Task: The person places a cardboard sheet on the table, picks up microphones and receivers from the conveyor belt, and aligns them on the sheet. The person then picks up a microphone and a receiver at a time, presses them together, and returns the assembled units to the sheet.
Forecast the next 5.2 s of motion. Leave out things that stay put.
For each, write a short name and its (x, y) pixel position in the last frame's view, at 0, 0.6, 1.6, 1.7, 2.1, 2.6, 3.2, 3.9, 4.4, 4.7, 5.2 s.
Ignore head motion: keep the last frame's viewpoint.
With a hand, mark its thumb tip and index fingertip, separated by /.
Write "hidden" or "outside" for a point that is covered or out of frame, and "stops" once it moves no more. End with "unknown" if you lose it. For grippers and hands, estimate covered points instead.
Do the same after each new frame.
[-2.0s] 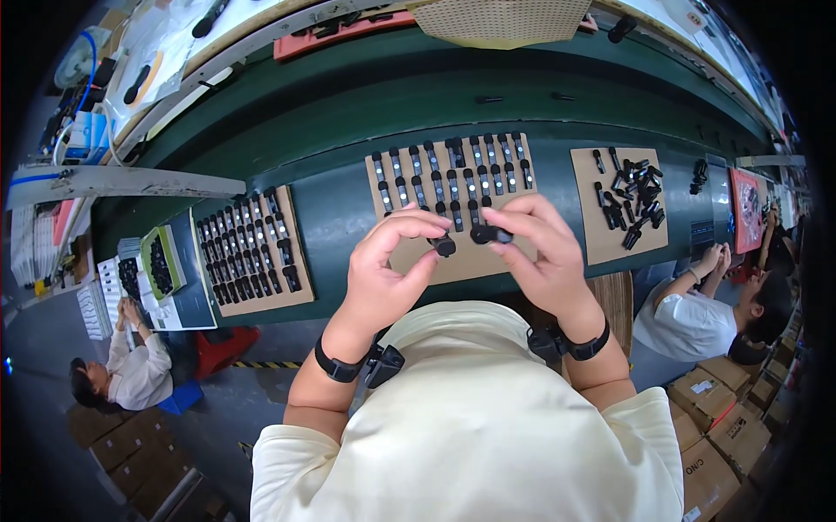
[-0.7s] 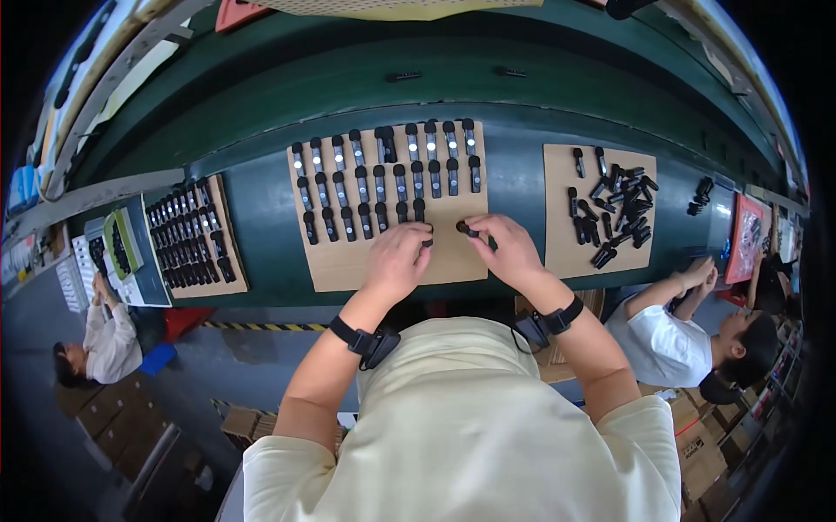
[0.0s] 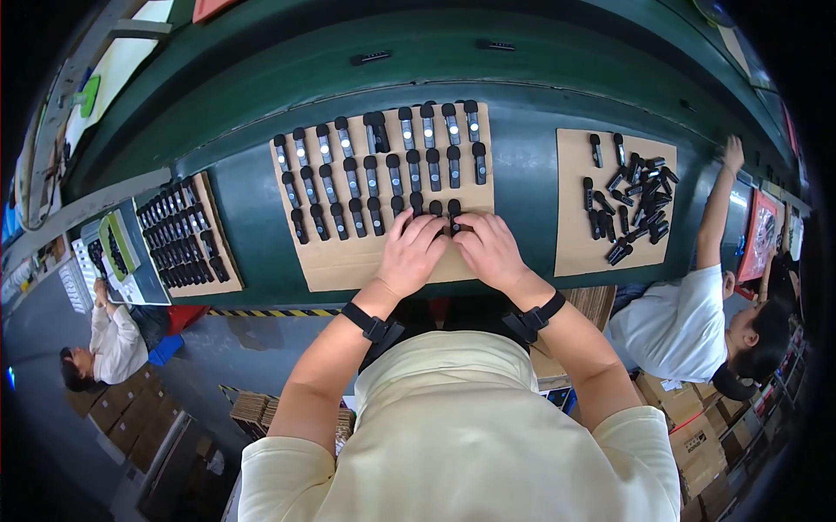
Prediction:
black clip-on microphone: (372, 57) (372, 57) (316, 69) (321, 69) (300, 155) (191, 456) (183, 460) (200, 428) (227, 416) (240, 344) (296, 268)
black clip-on microphone: (496, 46) (496, 46) (493, 77) (515, 106) (433, 340) outside outside outside (195, 490) (225, 432) (331, 340)
left hand: (439, 246)/(444, 239) (429, 226)/(434, 218) (310, 83)/(307, 71) (312, 84)/(311, 72) (323, 160)/(317, 132) (258, 370)/(232, 359) (240, 390)/(216, 384) (253, 365)/(236, 366) (269, 359)/(252, 355) (277, 312)/(263, 301) (315, 270)/(311, 267)
right hand: (464, 243)/(460, 235) (490, 202)/(487, 191) (511, 127)/(513, 108) (526, 155)/(528, 136) (495, 239)/(500, 208) (345, 386)/(322, 375) (301, 409)/(276, 410) (318, 404)/(284, 401) (296, 374)/(252, 378) (322, 340)/(300, 327) (410, 297)/(402, 281)

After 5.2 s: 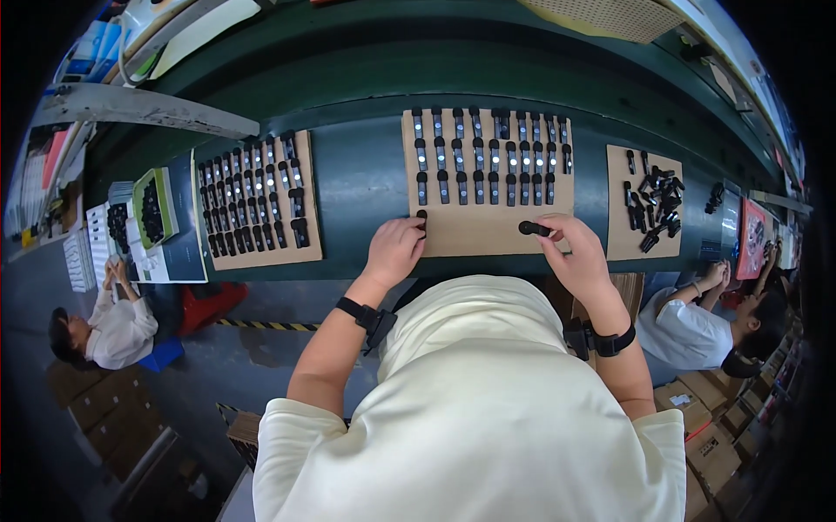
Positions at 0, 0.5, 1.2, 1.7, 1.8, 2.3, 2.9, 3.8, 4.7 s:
black clip-on microphone: (537, 230) (538, 236) (568, 216) (562, 199) (561, 199) (564, 189) stops
black clip-on microphone: hidden hidden (611, 88) (611, 88) (611, 88) (611, 88) (611, 88) (530, 200) (472, 237)
left hand: (420, 238)/(420, 232) (427, 243)/(428, 237) (396, 222)/(391, 215) (370, 208)/(365, 203) (369, 207)/(365, 202) (374, 206)/(370, 201) (358, 212)/(353, 207) (504, 216)/(518, 182) (452, 246)/(461, 220)
right hand: (544, 239)/(543, 221) (545, 247)/(544, 230) (569, 225)/(570, 212) (560, 220)/(562, 213) (559, 221)/(560, 215) (566, 216)/(566, 209) (578, 103)/(580, 92) (527, 215)/(536, 188) (476, 246)/(485, 226)

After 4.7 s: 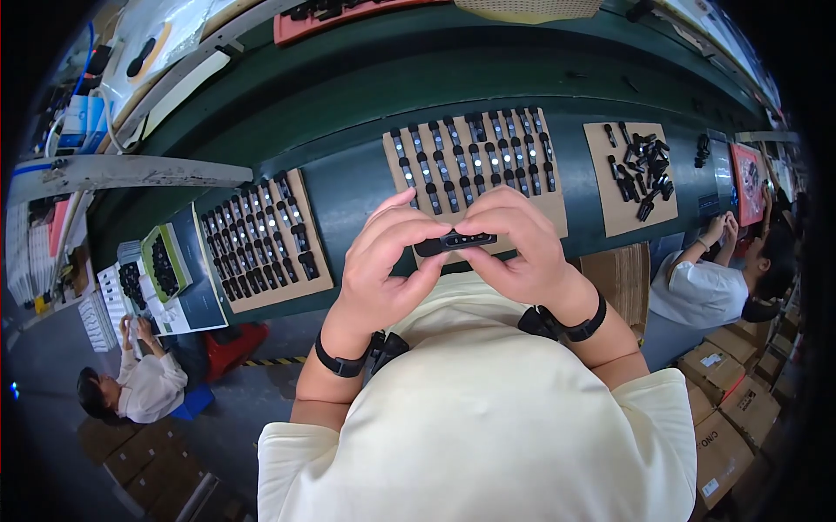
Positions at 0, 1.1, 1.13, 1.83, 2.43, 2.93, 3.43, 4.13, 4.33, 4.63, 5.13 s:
black clip-on microphone: (456, 241) (454, 248) (454, 249) (445, 234) (442, 228) stops
black clip-on microphone: (628, 84) (628, 84) (628, 84) (628, 84) (628, 84) (628, 84) (628, 84) (628, 84) (563, 73) (508, 57) (480, 60)
black clip-on microphone: (575, 76) (575, 76) (575, 76) (575, 76) (575, 76) (575, 76) (575, 76) (575, 76) (575, 76) (575, 76) outside
left hand: (442, 253)/(444, 228) (431, 227)/(439, 212) (431, 226)/(440, 211) (415, 243)/(414, 238) (420, 241)/(416, 236) unknown
right hand: (464, 249)/(465, 229) (461, 243)/(453, 230) (458, 242)/(453, 231) (443, 241)/(450, 243) (444, 236)/(453, 232) (447, 237)/(451, 236) (463, 237)/(467, 234) (568, 95)/(570, 87) (559, 87)/(561, 79) (495, 76)/(494, 69) (469, 86)/(464, 78)

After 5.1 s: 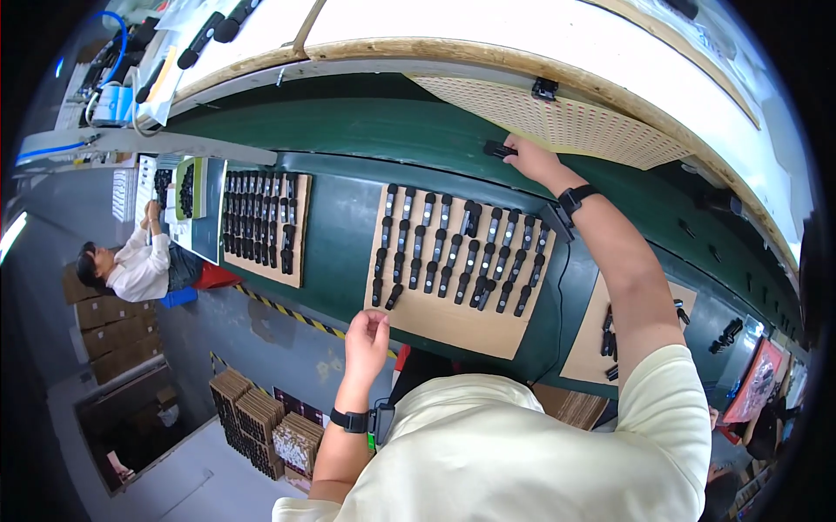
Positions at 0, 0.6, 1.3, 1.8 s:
black clip-on microphone: (507, 151) (445, 339) (280, 439) (293, 437)
black clip-on microphone: (495, 150) (418, 350) (220, 432) (220, 439)
left hand: (386, 319)/(383, 318) (443, 306)/(446, 287) (321, 364)/(316, 343) (315, 365)/(307, 349)
right hand: (510, 161)/(510, 150) (469, 321)/(467, 301) (382, 384)/(376, 363) (367, 389)/(360, 378)

